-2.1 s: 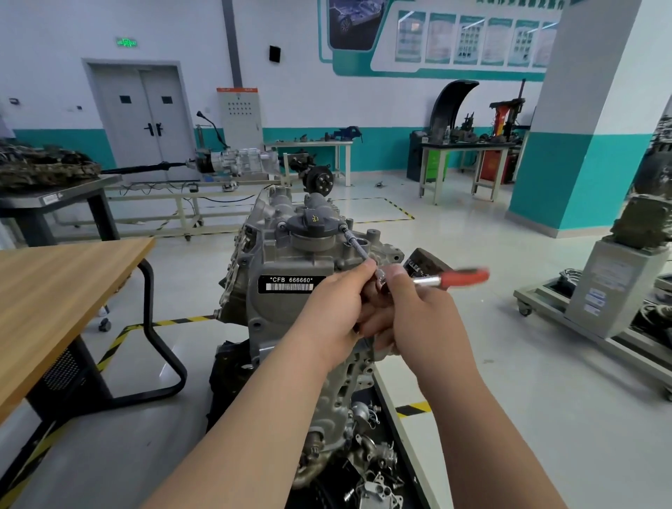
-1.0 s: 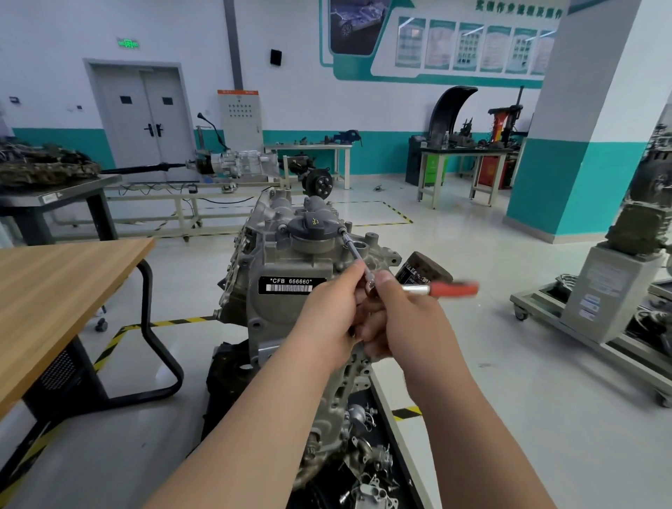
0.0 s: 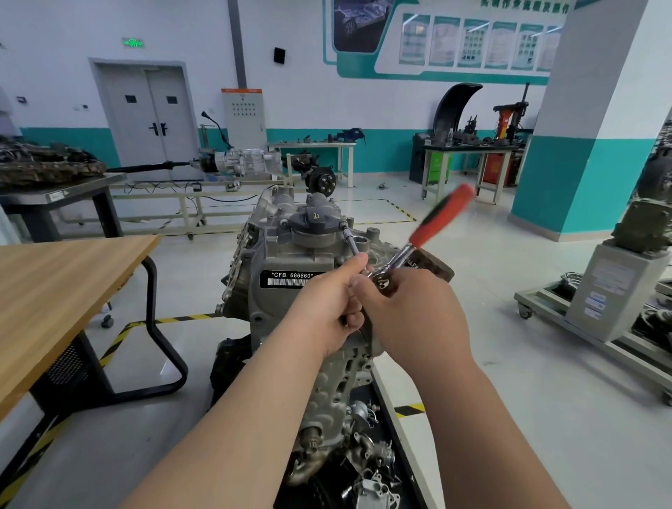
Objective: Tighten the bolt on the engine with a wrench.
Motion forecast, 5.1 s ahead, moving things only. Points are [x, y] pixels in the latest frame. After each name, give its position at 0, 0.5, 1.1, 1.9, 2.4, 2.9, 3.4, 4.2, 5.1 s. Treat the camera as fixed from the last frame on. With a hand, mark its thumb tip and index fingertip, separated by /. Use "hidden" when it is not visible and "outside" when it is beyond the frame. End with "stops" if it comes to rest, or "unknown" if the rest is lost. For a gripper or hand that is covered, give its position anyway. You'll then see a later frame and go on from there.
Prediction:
red-handled ratchet wrench with socket extension: [394, 262] [369, 285] [400, 294] [374, 287] [403, 283] [411, 287] [375, 283] [376, 282] [398, 260]
right hand: [356, 274]/[385, 309] [374, 264]/[347, 291] [367, 263]/[341, 309] [382, 273]/[357, 288] [375, 267]/[359, 318] [383, 264]/[352, 303] [382, 265]/[353, 286] [380, 264]/[358, 298] [370, 267]/[389, 311]

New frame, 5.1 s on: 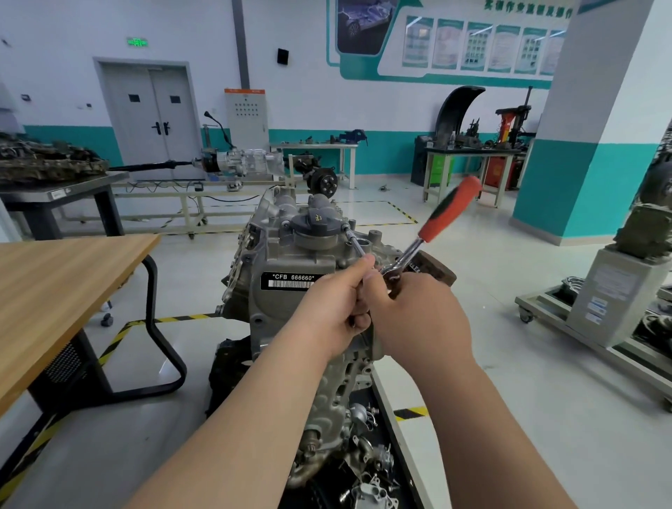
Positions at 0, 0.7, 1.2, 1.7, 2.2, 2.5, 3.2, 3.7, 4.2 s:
red-handled ratchet wrench with socket extension: [400, 263] [390, 288] [400, 258] [410, 270] [392, 277] [387, 277] [385, 274] [408, 256] [390, 260]
right hand: [372, 270]/[390, 315] [386, 263]/[374, 289] [376, 270]/[387, 306] [377, 252]/[363, 300] [396, 260]/[368, 277] [393, 256]/[355, 284] [389, 257]/[352, 288] [372, 253]/[383, 304] [365, 261]/[353, 308]

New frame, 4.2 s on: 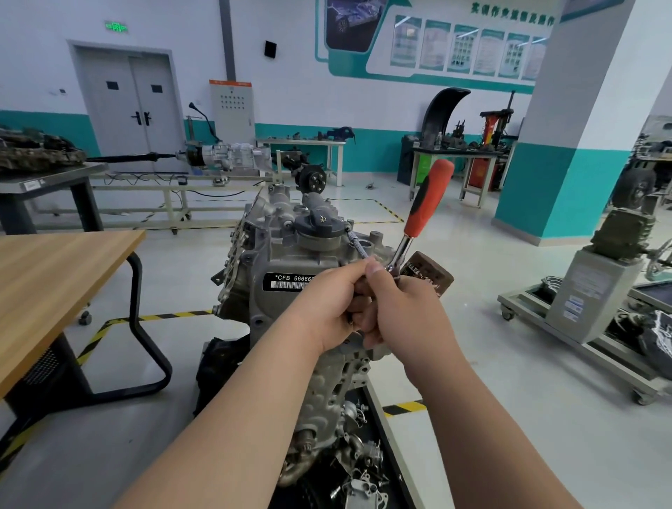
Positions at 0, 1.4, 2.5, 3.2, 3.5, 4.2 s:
red-handled ratchet wrench with socket extension: [396, 262] [384, 243] [425, 267] [435, 463] [430, 502] outside
left hand: [374, 260]/[374, 280] [377, 257]/[377, 268] [343, 295]/[356, 280] [356, 458]/[359, 440] [348, 431]/[355, 414] [342, 429]/[353, 416]
right hand: [372, 264]/[361, 310] [373, 243]/[388, 278] [389, 261]/[364, 288] [412, 473]/outside [409, 502]/outside outside

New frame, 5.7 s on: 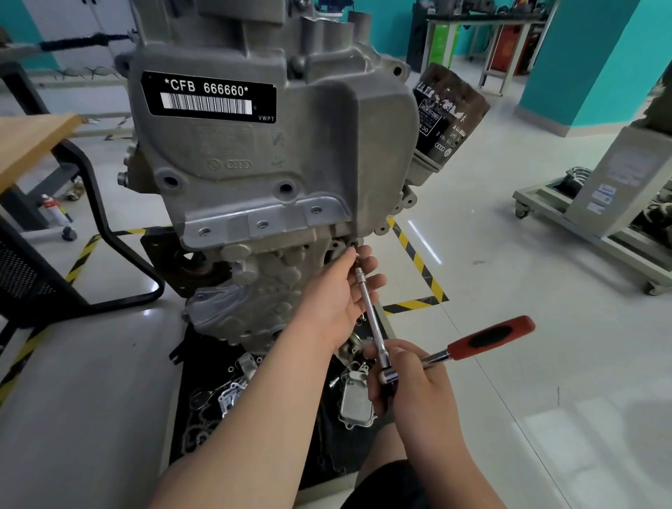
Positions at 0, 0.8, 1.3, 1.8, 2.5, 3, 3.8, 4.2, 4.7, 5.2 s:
red-handled ratchet wrench with socket extension: [424, 363] [402, 349] [398, 341] [401, 332] [396, 329] [371, 342] [364, 342] [375, 333] [375, 328] [398, 324]
left hand: [354, 251]/[373, 252] [335, 250]/[355, 255] [338, 245]/[356, 253] [338, 269]/[363, 272] [349, 287]/[369, 289] [348, 286]/[368, 292] [346, 283]/[362, 295] [349, 284]/[365, 293] [352, 275]/[368, 287] [351, 273]/[364, 288]
right hand: [391, 356]/[358, 359] [371, 339]/[348, 352] [367, 335]/[345, 345] [366, 322]/[339, 335] [381, 318]/[369, 342] [361, 314]/[351, 327] [356, 318]/[342, 328] [355, 312]/[353, 317] [369, 303]/[347, 311] [366, 302]/[346, 309]

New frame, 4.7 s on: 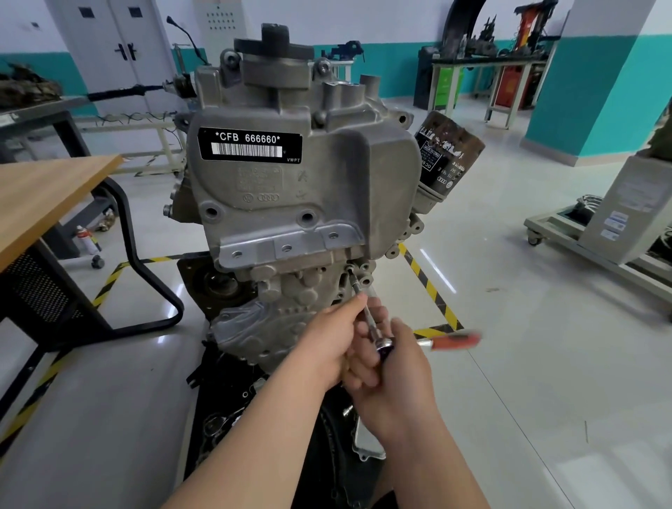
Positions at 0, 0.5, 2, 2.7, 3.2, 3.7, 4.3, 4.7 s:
red-handled ratchet wrench with socket extension: [387, 345] [409, 342] [402, 354] [369, 349] [379, 356] [376, 363] [401, 361] [380, 350]
left hand: [365, 296]/[380, 307] [364, 294]/[377, 308] [357, 294]/[372, 309] stops
right hand: [382, 322]/[361, 328] [378, 320]/[360, 326] [372, 328]/[346, 349] [351, 338]/[359, 331] [358, 332]/[340, 343] [377, 331]/[349, 339] [378, 336]/[349, 354] [360, 329]/[344, 345]

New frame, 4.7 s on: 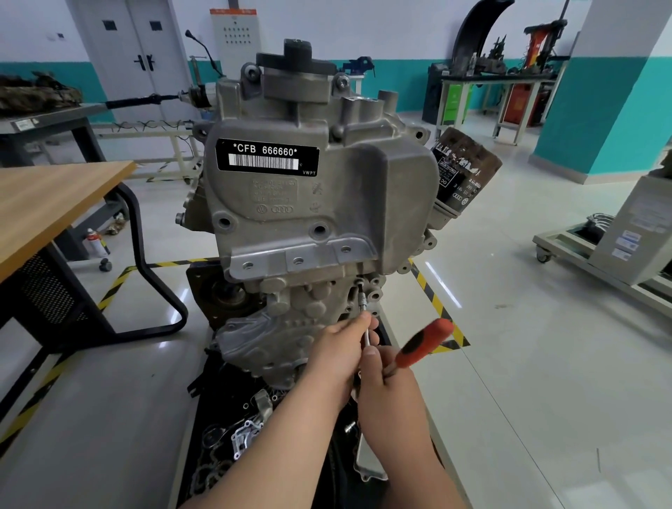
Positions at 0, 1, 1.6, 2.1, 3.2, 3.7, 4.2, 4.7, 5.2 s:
red-handled ratchet wrench with socket extension: [390, 368] [419, 377] [386, 382] [385, 381] [412, 380] stops
right hand: [369, 346]/[352, 361] [376, 351]/[362, 361] [377, 356]/[367, 358] [374, 354]/[364, 358] [371, 357]/[355, 371] [372, 353]/[359, 364] [370, 353]/[359, 365] [371, 357]/[359, 369] [376, 359]/[359, 373]

